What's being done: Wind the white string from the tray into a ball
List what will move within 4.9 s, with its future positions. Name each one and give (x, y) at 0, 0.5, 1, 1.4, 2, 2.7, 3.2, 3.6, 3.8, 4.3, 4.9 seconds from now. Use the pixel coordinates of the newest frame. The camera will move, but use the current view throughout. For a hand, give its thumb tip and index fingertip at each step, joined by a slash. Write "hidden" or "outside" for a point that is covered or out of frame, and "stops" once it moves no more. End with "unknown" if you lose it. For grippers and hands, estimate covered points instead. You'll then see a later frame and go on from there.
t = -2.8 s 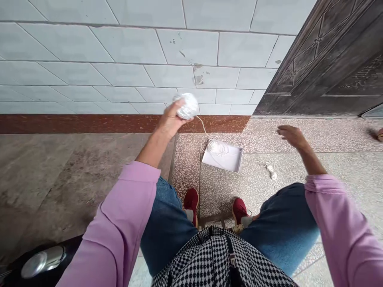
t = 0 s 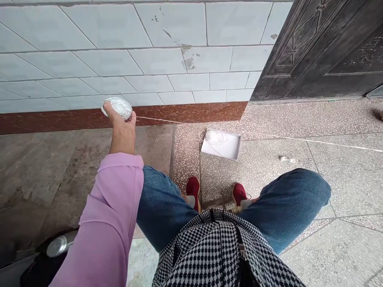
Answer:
white string ball: (117, 108) (217, 94) (227, 105) (253, 119) (240, 123) (241, 108) (234, 124) (238, 121) (231, 109) (234, 129) (182, 72)
loose white string: (263, 136) (230, 115) (238, 119) (264, 112) (254, 109) (249, 121) (245, 112) (248, 110) (244, 113) (246, 114) (243, 102)
small white string bundle: (287, 159) (287, 159) (287, 159) (287, 159) (287, 159) (287, 159) (287, 159) (287, 159) (287, 159) (261, 157) (236, 154)
left hand: (132, 83)/(157, 88) (217, 88)/(220, 79) (234, 105)/(228, 98) (254, 115)/(256, 114) (243, 123)/(243, 117) (243, 103)/(245, 105) (238, 122)/(238, 117) (237, 120)/(244, 111) (229, 104)/(234, 105) (237, 126)/(238, 126) (170, 64)/(181, 61)

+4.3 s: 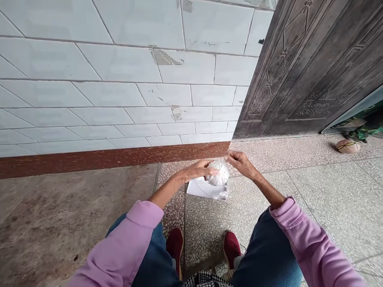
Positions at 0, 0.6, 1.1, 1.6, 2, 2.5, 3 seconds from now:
white string ball: (217, 173) (169, 128) (105, 146) (141, 144) (202, 149) (203, 151) (213, 154)
loose white string: (227, 159) (224, 147) (219, 157) (179, 160) (216, 156) (211, 164) (223, 167)
small white string bundle: (234, 194) (221, 198) (248, 196) hidden hidden hidden hidden
left hand: (219, 172)/(221, 168) (159, 125)/(170, 118) (93, 140)/(101, 143) (137, 141)/(142, 138) (196, 141)/(207, 142) (209, 157)/(204, 143) (210, 152)/(219, 146)
right hand: (222, 157)/(231, 164) (232, 152)/(234, 158) (288, 162)/(292, 171) (283, 166)/(285, 174) (202, 156)/(201, 154) (210, 166)/(215, 173) (216, 157)/(223, 166)

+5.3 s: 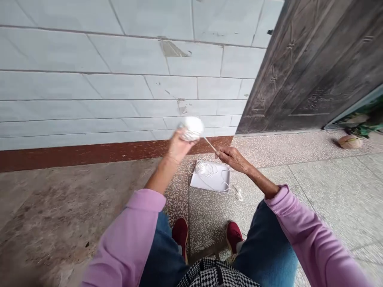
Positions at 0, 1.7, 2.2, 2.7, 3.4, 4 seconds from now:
white string ball: (191, 128) (175, 135) (218, 142) (220, 149) (212, 142) (223, 150)
loose white string: (211, 145) (195, 149) (219, 158) (226, 169) (218, 159) (234, 155)
small white string bundle: (239, 194) (250, 179) (272, 187) stops
left hand: (180, 125)/(184, 123) (176, 129)/(169, 134) (217, 138)/(213, 135) (227, 148)/(219, 141) (216, 145)/(211, 136) (217, 149)/(222, 143)
right hand: (216, 152)/(217, 160) (249, 181)/(251, 183) (246, 154)/(245, 155) (231, 168)/(231, 176) (219, 160)/(222, 167) (225, 150)/(232, 158)

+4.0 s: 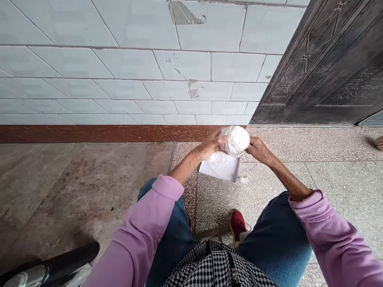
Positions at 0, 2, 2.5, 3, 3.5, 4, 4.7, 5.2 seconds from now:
white string ball: (235, 140) (129, 124) (194, 119) (214, 122) (231, 152) (223, 131) (210, 120) (129, 118)
loose white string: (247, 147) (227, 144) (205, 140) (223, 138) (239, 139) (233, 142) (231, 134) (229, 134)
small white string bundle: (244, 179) (308, 179) (266, 186) (266, 186) (266, 186) (266, 186) (291, 174) (303, 168)
left hand: (229, 138)/(235, 132) (125, 117)/(129, 123) (193, 121)/(196, 107) (215, 126)/(214, 116) (226, 163)/(237, 143) (218, 136)/(221, 125) (198, 119)/(211, 110) (120, 112)/(132, 114)
right hand: (237, 141)/(243, 149) (313, 147)/(317, 160) (260, 137)/(256, 135) (222, 140)/(223, 149) (235, 135)/(241, 144) (228, 142)/(231, 149) (233, 138)/(234, 147) (272, 144)/(275, 149)

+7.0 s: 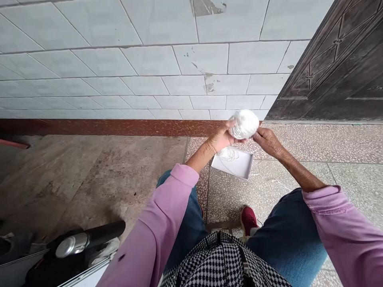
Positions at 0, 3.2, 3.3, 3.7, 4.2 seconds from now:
loose white string: (255, 136) (260, 163) (256, 157) (241, 147) (235, 141)
left hand: (238, 122)/(247, 120) (247, 156)/(249, 158) (253, 151)/(255, 156) (245, 138)/(245, 143) (236, 126)/(239, 130)
right hand: (247, 132)/(252, 140) (293, 127)/(297, 139) unknown

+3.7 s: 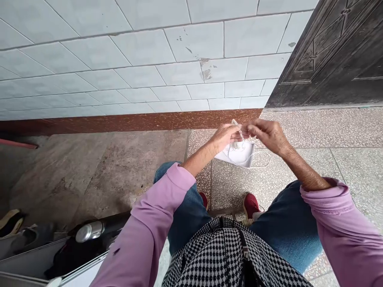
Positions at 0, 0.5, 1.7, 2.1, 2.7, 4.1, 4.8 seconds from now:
loose white string: (241, 133) (234, 127) (236, 137) (233, 127) (244, 126) (226, 115) (226, 117)
left hand: (244, 125)/(245, 130) (235, 111)/(238, 116) (243, 124)/(243, 134) (240, 114)/(246, 120) (239, 132)/(245, 125) (232, 116)/(238, 101) (229, 114)/(236, 98)
right hand: (245, 128)/(247, 130) (240, 124)/(244, 131) (236, 127)/(240, 132) (232, 124)/(235, 132) (252, 126)/(251, 136) (227, 143)/(228, 152) (230, 141)/(231, 148)

